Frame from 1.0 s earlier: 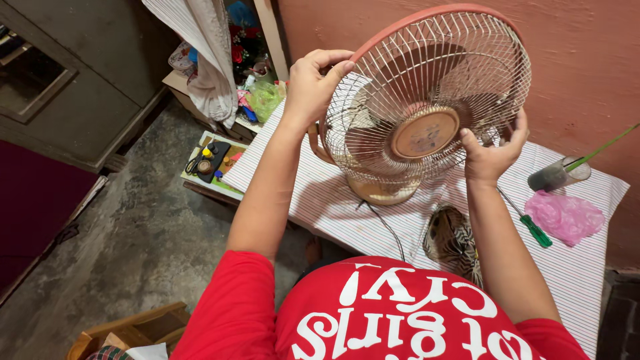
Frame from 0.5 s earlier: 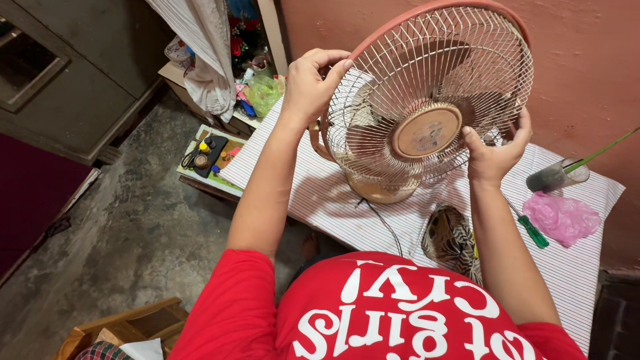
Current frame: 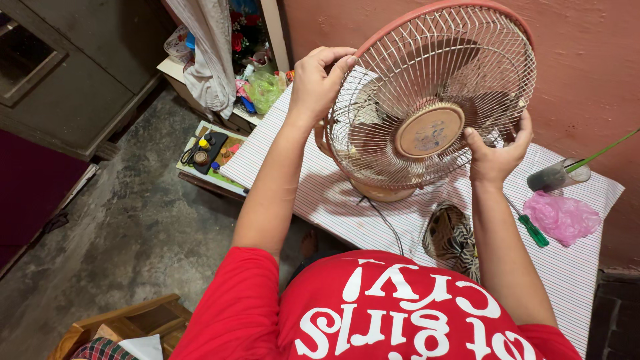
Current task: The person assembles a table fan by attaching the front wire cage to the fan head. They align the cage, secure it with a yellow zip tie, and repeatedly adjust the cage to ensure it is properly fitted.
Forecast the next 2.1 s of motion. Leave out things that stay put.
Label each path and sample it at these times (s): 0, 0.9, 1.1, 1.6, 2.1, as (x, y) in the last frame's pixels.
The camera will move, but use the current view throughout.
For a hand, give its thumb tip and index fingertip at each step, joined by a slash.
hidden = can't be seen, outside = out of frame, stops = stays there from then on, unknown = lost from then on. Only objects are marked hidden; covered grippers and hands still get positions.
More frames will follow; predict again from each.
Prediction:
left hand: (352, 58)/(354, 51) (347, 49)/(344, 41) stops
right hand: (465, 129)/(520, 108) (462, 122)/(521, 96) (464, 118)/(525, 89) (466, 124)/(527, 96) (464, 123)/(522, 97)

